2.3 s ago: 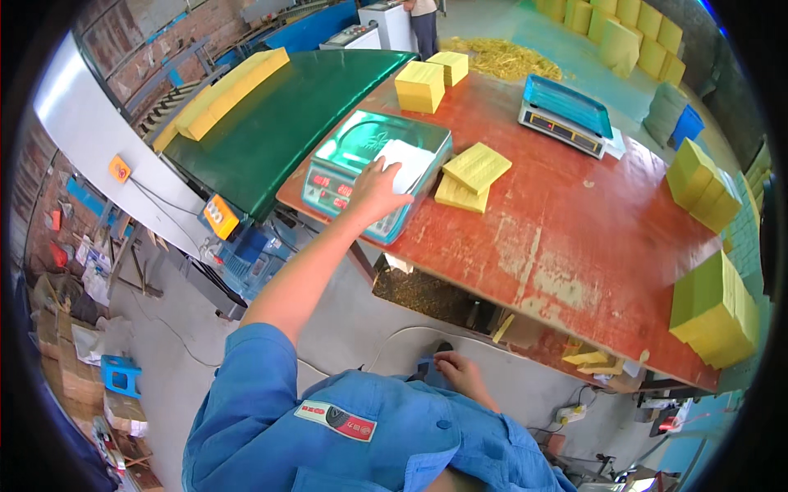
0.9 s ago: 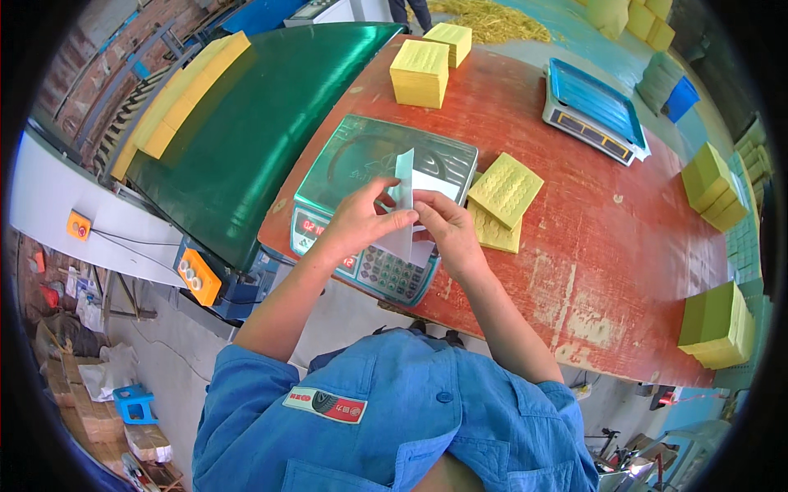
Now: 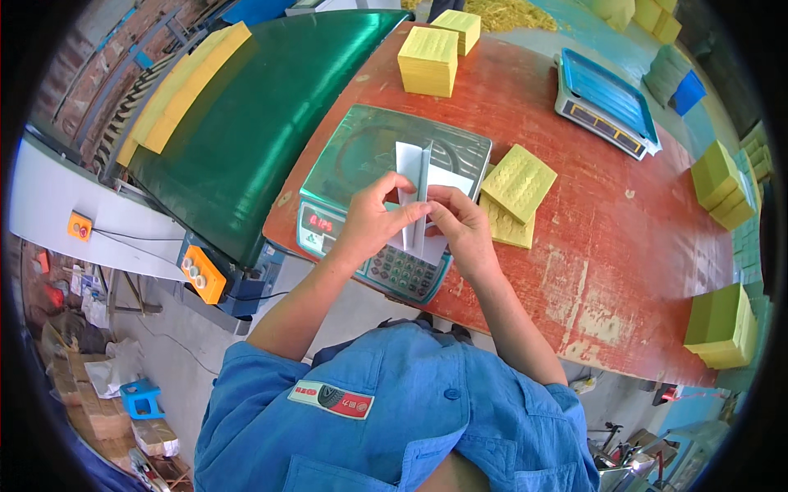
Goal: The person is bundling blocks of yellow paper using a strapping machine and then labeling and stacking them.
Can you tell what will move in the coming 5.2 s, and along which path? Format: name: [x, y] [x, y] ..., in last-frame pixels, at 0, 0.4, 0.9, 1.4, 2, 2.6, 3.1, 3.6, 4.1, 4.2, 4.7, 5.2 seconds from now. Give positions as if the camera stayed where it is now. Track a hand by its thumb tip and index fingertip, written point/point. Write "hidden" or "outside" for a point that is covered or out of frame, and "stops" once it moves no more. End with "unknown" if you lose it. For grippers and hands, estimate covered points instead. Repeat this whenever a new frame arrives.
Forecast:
block of yellow paper: [712, 326] [712, 326] [712, 326] [712, 326] [712, 326] [712, 326] [712, 326] [712, 326] [681, 382] [665, 358] [616, 451] outside
white paper sheet: [408, 178] [405, 174] [396, 176] [478, 236] [741, 319] [729, 301] [732, 312] [727, 317] [708, 390] [707, 382] [643, 437] [584, 488]
white paper sheet: [424, 191] [424, 193] [431, 197] [575, 262] [664, 342] [667, 342] [663, 351] [679, 351] [628, 389] [631, 390] outside outside
left hand: [426, 206]/[413, 196] [420, 208]/[410, 196] [403, 205]/[401, 201] [470, 210]/[476, 202] [745, 306]/[747, 289] [733, 295]/[736, 263] [746, 294]/[749, 280] [731, 301]/[730, 282] [707, 370]/[718, 361] [709, 361]/[719, 345] [647, 427]/[649, 422] [589, 485]/[587, 483]
right hand: [431, 205]/[427, 192] [433, 207]/[428, 193] [428, 204]/[439, 200] [600, 268]/[597, 270] [672, 350]/[679, 340] [670, 349]/[680, 337] [669, 355]/[673, 348] [687, 360]/[691, 351] [635, 393]/[635, 379] [637, 396]/[639, 382] outside outside

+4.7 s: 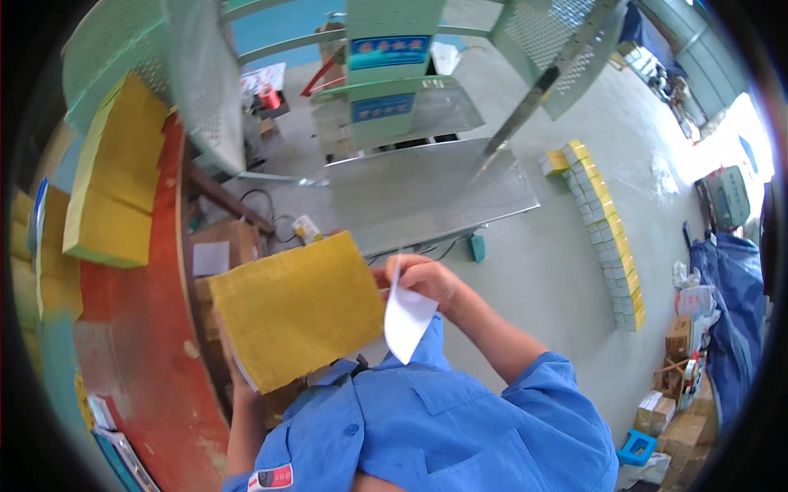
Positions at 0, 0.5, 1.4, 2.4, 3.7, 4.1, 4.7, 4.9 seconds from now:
block of yellow paper: [299, 310] [425, 213] [438, 214] [443, 182] [448, 190] [448, 185] [437, 145] [442, 142]
white paper sheet: [243, 369] [387, 235] [381, 199] hidden [400, 169] hidden hidden hidden
white paper sheet: [406, 314] [493, 191] hidden hidden hidden hidden hidden hidden
left hand: [234, 338]/[233, 313] [382, 215]/[383, 206] [381, 212]/[382, 209] [401, 194]/[404, 188] [403, 178]/[403, 184] [400, 173]/[411, 173] [404, 133]/[408, 136] [415, 127]/[413, 128]
right hand: [406, 283]/[392, 279] [501, 183]/[485, 180] [500, 176]/[487, 174] [501, 164]/[491, 151] [500, 157]/[484, 158] [498, 154]/[483, 151] [486, 123]/[470, 122] [487, 124]/[472, 122]

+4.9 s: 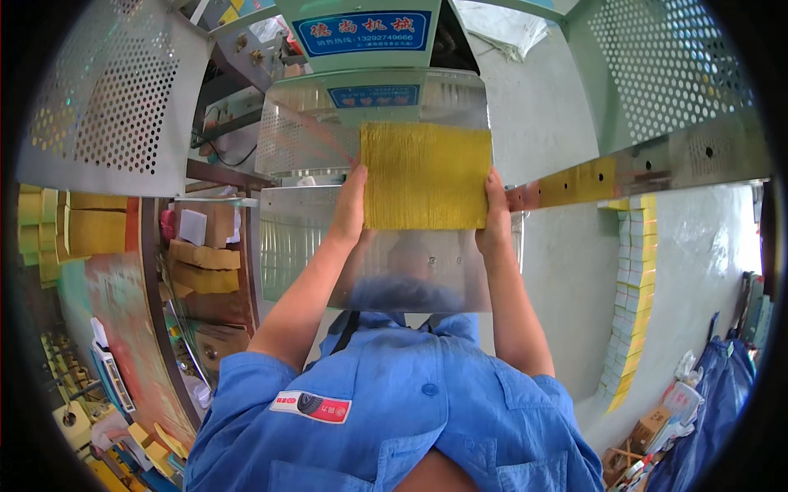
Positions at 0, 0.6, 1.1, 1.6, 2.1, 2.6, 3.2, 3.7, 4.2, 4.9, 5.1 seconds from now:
block of yellow paper: [425, 176] [386, 177] [385, 172] [372, 247] [375, 247] [426, 314] [598, 341] [653, 256] [617, 240] [606, 233] [611, 226]
white paper sheet: hidden [434, 167] [439, 159] [438, 243] [442, 238] [482, 292] [615, 345] [666, 271] [628, 230] hidden hidden
left hand: [361, 167]/[378, 154] [346, 163]/[363, 154] [334, 162]/[348, 154] [311, 249]/[306, 234] [304, 245]/[308, 240] [377, 291]/[404, 284] [603, 320]/[606, 313] [650, 231]/[647, 232] [611, 229]/[606, 234] [602, 229]/[585, 223] [603, 223]/[594, 221]
right hand: [492, 177]/[478, 159] [448, 160]/[448, 151] [431, 162]/[433, 147] [444, 255]/[447, 248] [445, 241]/[442, 239] [486, 313]/[483, 293] [616, 357]/[613, 337] [668, 274]/[664, 262] [633, 234]/[625, 233] [615, 246]/[609, 251] [611, 237]/[606, 240]

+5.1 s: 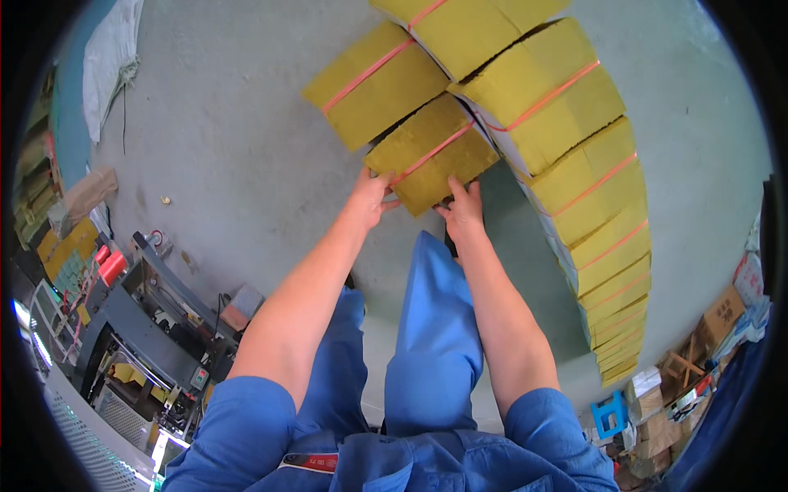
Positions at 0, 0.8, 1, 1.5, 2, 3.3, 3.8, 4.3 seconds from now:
block of yellow paper: [432, 154] [405, 192] [405, 192] hidden hidden hidden hidden hidden
left hand: [395, 171]/[386, 162] [267, 376]/[267, 366] [297, 390]/[292, 375] [382, 443]/[385, 434] [385, 456]/[391, 448] [273, 480]/[276, 482] [277, 478]/[282, 478] [282, 483]/[284, 482]
right hand: [450, 177]/[461, 171] [369, 422]/[372, 404] [394, 407]/[398, 388] [300, 410]/[296, 396] [296, 432]/[296, 424] [242, 450]/[245, 448] [246, 463]/[250, 462] [260, 479]/[263, 478]

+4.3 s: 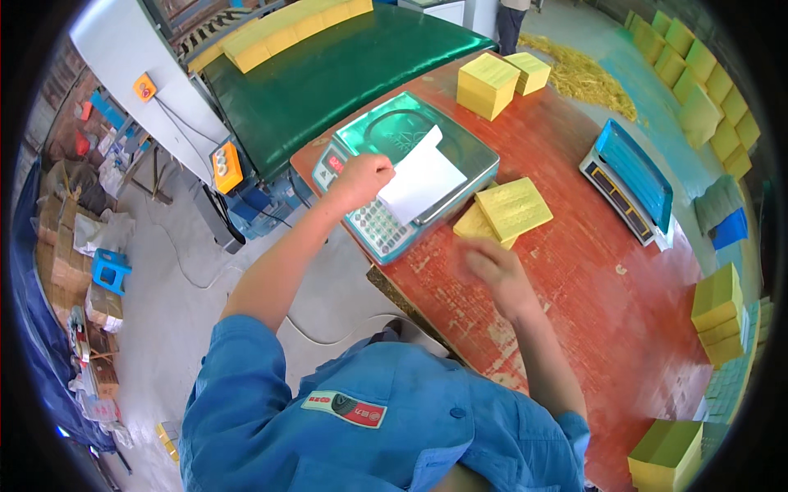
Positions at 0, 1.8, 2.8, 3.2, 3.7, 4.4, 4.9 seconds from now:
block of yellow paper: [660, 461] [660, 461] [660, 461] [660, 461] [660, 461] [637, 475] [610, 466]
white paper sheet: [416, 172] [476, 244] [697, 440] [688, 443] [687, 444] [650, 479] [635, 483]
white paper sheet: [437, 184] [539, 259] [609, 431] [607, 435] [601, 458] [568, 490] [569, 480]
left hand: [391, 173]/[383, 180] [432, 238]/[435, 238] [697, 430]/[697, 426] [689, 438]/[694, 426] [707, 436]/[713, 421] [657, 472]/[668, 462] [650, 469]/[659, 461]
right hand: [471, 255]/[458, 241] [541, 297]/[535, 295] [605, 450]/[609, 447] [603, 451]/[607, 449] [604, 468]/[607, 462] outside/[585, 488] [564, 490]/[571, 481]

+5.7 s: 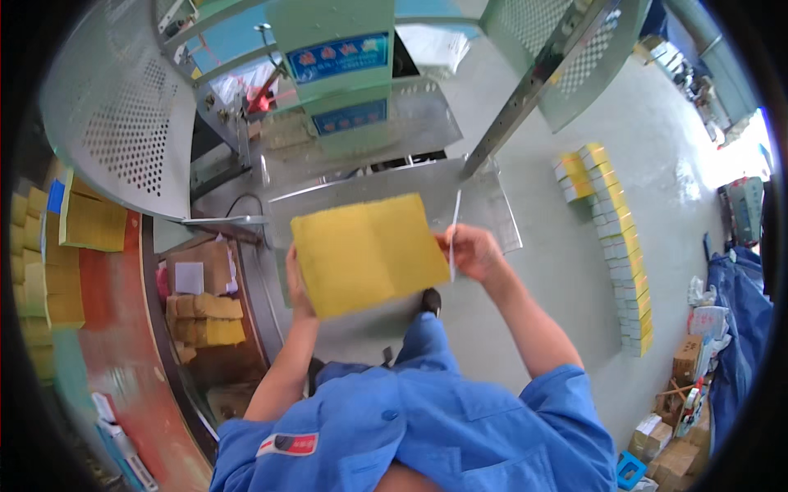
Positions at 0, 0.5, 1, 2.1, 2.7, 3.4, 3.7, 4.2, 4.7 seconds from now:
block of yellow paper: [369, 255] [393, 242] [398, 242] [406, 236] [405, 234] [400, 237] [410, 232] stops
white paper sheet: [227, 310] [331, 268] [332, 261] [331, 232] [347, 256] [342, 257] [349, 247] [349, 247] hidden
white paper sheet: [454, 234] [456, 198] [461, 207] [488, 229] hidden hidden hidden hidden hidden
left hand: [302, 259]/[306, 240] [329, 249]/[327, 238] [322, 250]/[341, 243] [345, 242]/[344, 237] [333, 218]/[335, 211] [333, 242]/[328, 228] [380, 282]/[340, 236] [381, 296]/[340, 241] [350, 269]/[338, 245]
right hand: [455, 236]/[437, 231] [468, 207]/[455, 206] [467, 214]/[455, 202] [467, 187]/[455, 185] [467, 194]/[455, 190] [463, 198]/[453, 194] [471, 194]/[458, 190] stops

